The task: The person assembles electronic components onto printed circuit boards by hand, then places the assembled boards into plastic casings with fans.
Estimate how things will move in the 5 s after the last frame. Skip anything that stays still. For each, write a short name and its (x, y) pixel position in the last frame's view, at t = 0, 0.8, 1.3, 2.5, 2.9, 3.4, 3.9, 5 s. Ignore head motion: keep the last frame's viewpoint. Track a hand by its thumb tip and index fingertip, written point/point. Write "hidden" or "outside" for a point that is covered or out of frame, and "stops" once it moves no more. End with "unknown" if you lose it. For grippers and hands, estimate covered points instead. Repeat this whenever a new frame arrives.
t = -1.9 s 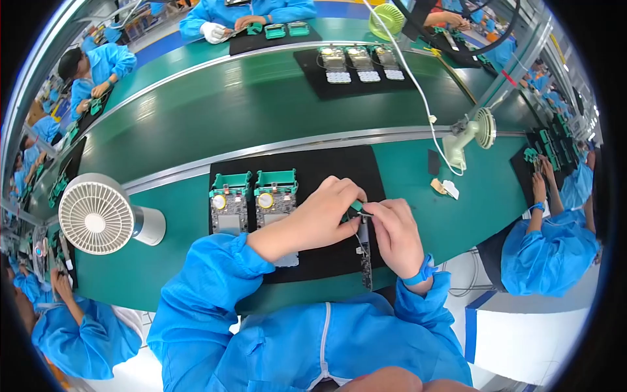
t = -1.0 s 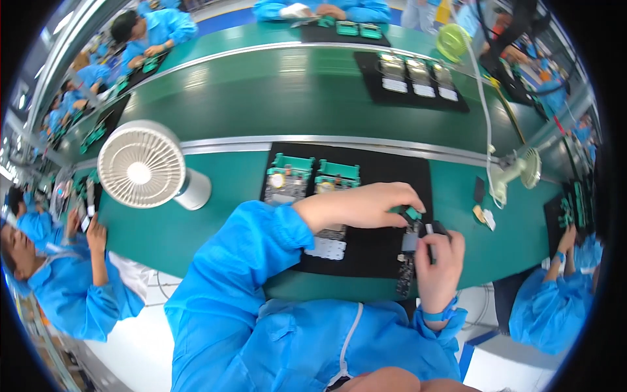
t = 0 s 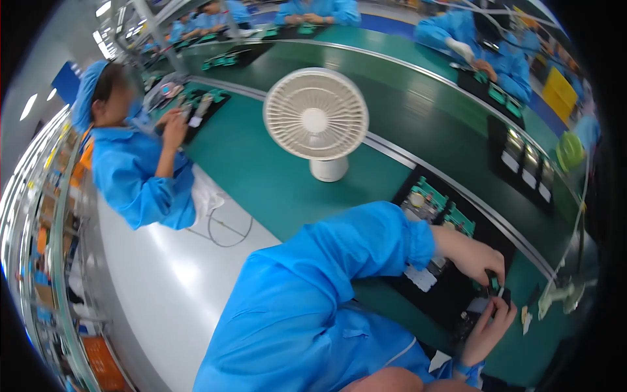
circuit board with green end housing: (478, 306) (470, 307) (483, 291) (459, 293) stops
small black hand tool: (504, 299) (496, 290) (498, 296) (463, 300) (463, 300) (456, 310) (465, 310) (468, 298)
left hand: (483, 289)/(497, 285) (477, 290)/(492, 282) (467, 303)/(476, 283) (431, 306)/(442, 305) (428, 310)/(433, 309) stops
right hand: (493, 306)/(496, 301) (488, 293)/(488, 297) (480, 308)/(488, 308) (443, 312)/(451, 311) (444, 312)/(452, 309) (449, 311)/(461, 300) (446, 320)/(456, 309) (444, 310)/(451, 309)

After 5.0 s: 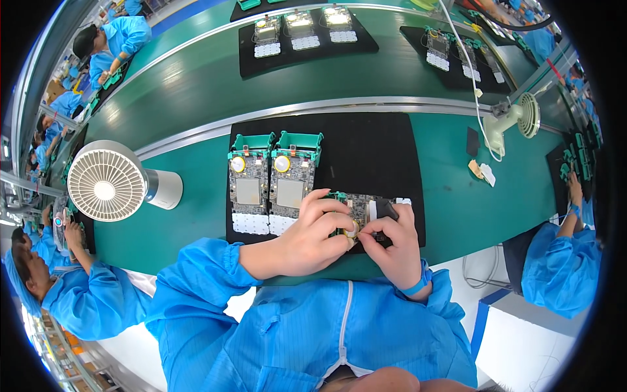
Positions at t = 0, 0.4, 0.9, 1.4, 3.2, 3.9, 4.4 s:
circuit board with green end housing: (364, 212) (363, 213) (368, 214) (369, 213) (370, 216) (374, 212) (392, 234)
small black hand tool: (383, 210) (381, 211) (389, 230) (374, 244) (388, 244) (392, 237) (416, 214)
left hand: (345, 246)/(340, 246) (342, 250)/(343, 250) (343, 248)/(343, 250) (346, 250)/(341, 250) (349, 247)/(358, 241) (356, 246)/(366, 240) (370, 225)/(397, 203)
right hand: (363, 239)/(369, 234) (362, 239)/(369, 236) (385, 235)/(386, 215) (368, 246)/(365, 234) (378, 244)/(380, 233) (385, 238)/(386, 229) (425, 210)/(419, 196)

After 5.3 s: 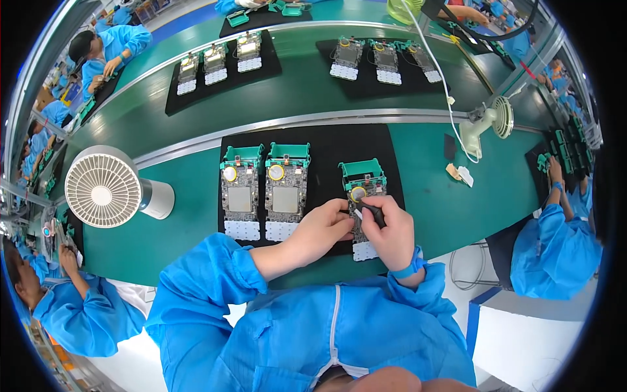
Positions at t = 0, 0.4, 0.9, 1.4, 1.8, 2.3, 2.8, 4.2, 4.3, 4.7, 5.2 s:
circuit board with green end housing: (363, 204) (367, 201) (368, 203) (369, 210) (368, 211) (367, 211) (368, 210) (366, 211) (366, 211) (368, 202) (360, 191)
small black hand tool: (372, 211) (375, 217) (367, 218) (378, 240) (371, 238) (365, 240) (367, 241) (395, 227) (397, 229) (398, 221) (393, 221)
left hand: (354, 223)/(357, 211) (357, 224)/(361, 215) (360, 226)/(359, 217) (360, 220)/(357, 220) (359, 225)/(359, 218) (356, 226)/(353, 219) (355, 229)/(350, 221) (354, 219)/(353, 214) (355, 220)/(355, 215) (355, 206)/(356, 191) (276, 229)/(253, 168)
right hand: (364, 213)/(368, 202) (366, 215)/(369, 206) (367, 220)/(368, 213) (381, 246)/(378, 235) (378, 245)/(374, 239) (368, 253)/(365, 243) (365, 260)/(358, 251) (391, 227)/(392, 216) (391, 228)/(392, 218) (401, 222)/(397, 216) (393, 224)/(390, 220)

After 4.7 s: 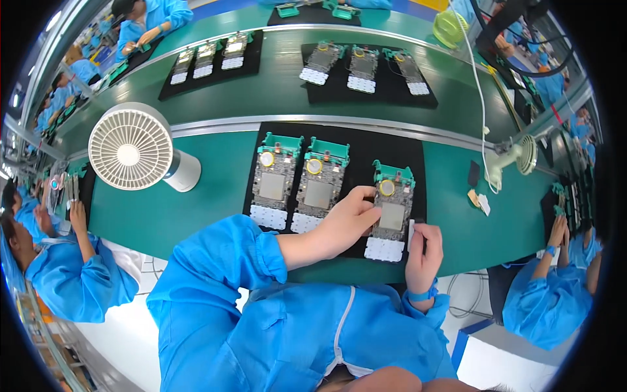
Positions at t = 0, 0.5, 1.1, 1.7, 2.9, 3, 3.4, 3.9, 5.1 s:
circuit board with green end housing: (391, 211) (385, 198) (381, 204) (429, 116) (452, 93) (450, 92) (449, 87) (438, 83) hidden
small black hand tool: (416, 233) (411, 233) (457, 241) (461, 246) (472, 223) (469, 209) hidden hidden hidden
black foam tray: (336, 199) (336, 199) (334, 196) (389, 119) (429, 88) (426, 87) (424, 81) (418, 76) (365, 17)
black foam tray: (366, 75) (366, 75) (366, 75) (366, 75) (366, 75) (366, 75) (366, 75) (316, 75) (320, 92)
circuit board with green end housing: (320, 64) (320, 64) (320, 64) (320, 64) (320, 64) (320, 64) (320, 64) (265, 70) (280, 101)
circuit board with green end housing: (362, 70) (362, 70) (362, 70) (362, 70) (362, 70) (362, 70) (362, 70) (304, 71) (326, 92)
circuit board with green end housing: (410, 73) (410, 73) (410, 73) (410, 73) (410, 73) (410, 73) (410, 73) (358, 67) (368, 64)
left hand: (380, 212)/(381, 198) (303, 222)/(290, 158) (245, 169)/(256, 168) (321, 93)/(319, 89) (385, 65)/(384, 66) (384, 64)/(382, 64) (386, 56)/(390, 60) (242, 101)/(241, 94) (276, 144)/(252, 117)
right hand: (419, 235)/(417, 228) (411, 235)/(409, 231) (456, 240)/(458, 235) (459, 247)/(462, 240) (462, 230)/(468, 216) (458, 220)/(466, 201) (408, 102)/(420, 97) (411, 90)/(420, 91) (353, 26)/(360, 25)

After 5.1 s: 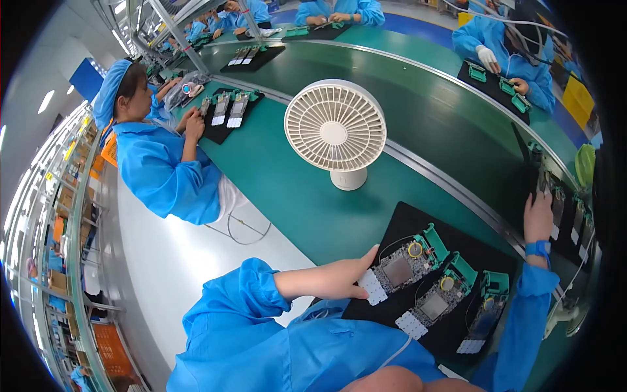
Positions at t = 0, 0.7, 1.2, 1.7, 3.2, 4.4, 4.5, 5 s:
circuit board with green end housing: hidden (510, 206) (486, 248) stops
small black hand tool: hidden hidden hidden (465, 344) outside outside outside outside
black foam tray: (547, 196) (478, 186) (455, 213) stops
black foam tray: (436, 289) (371, 322) (355, 342) (365, 362) (400, 375) (425, 382) (424, 380) (429, 384)
circuit board with green end housing: (402, 267) (358, 305) (350, 328) (350, 329) (377, 351) (400, 360) stops
circuit board with green end housing: (438, 297) (379, 354) (365, 374) (365, 375) (396, 379) (416, 380) (417, 379) (423, 382)
circuit board with green end housing: (485, 314) hidden hidden outside outside outside stops
left hand: (367, 295)/(374, 245) (328, 322)/(352, 269) (322, 339)/(350, 292) (338, 324)/(347, 297) (341, 351)/(347, 311) (380, 363)/(396, 332) (379, 367)/(396, 332) (358, 379)/(379, 342)
right hand: (532, 194)/(538, 196) (449, 164)/(452, 166) (414, 195)/(430, 187) (466, 352)/(458, 337) outside outside outside outside

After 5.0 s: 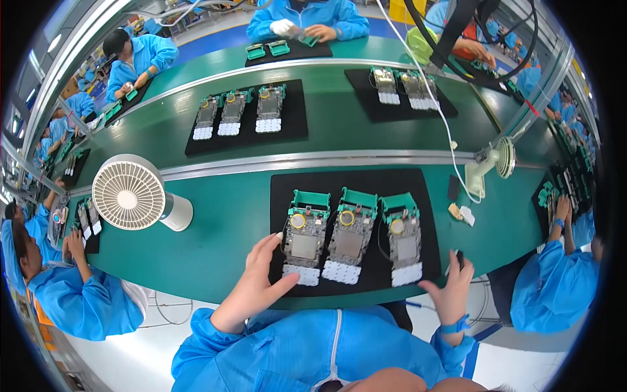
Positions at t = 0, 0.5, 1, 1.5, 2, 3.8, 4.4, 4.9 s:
small black hand tool: (458, 260) (382, 262) (440, 237) (444, 217) (392, 257) (383, 254) (406, 264) (410, 262)
black foam tray: (353, 231) (356, 223) (355, 228) (359, 229) (368, 228) (370, 221) stops
circuit board with green end housing: (305, 238) (311, 237) (316, 238) (326, 229) (336, 233) (353, 232) stops
circuit board with green end housing: (350, 238) (354, 232) (371, 217) (371, 217) (381, 214) (391, 207) stops
circuit board with green end housing: (404, 240) (404, 240) (411, 225) (419, 202) (420, 195) stops
left hand: (294, 283)/(276, 241) (319, 292)/(308, 240) (311, 290)/(312, 237) (323, 276)/(298, 221) (333, 289)/(314, 242) (349, 264)/(348, 259) stops
right hand: (423, 287)/(453, 253) (356, 290)/(374, 252) (399, 264)/(428, 228) (416, 237)/(439, 214) (385, 263)/(388, 242) (382, 257)/(385, 244) (397, 277)/(409, 256) (405, 270)/(409, 258)

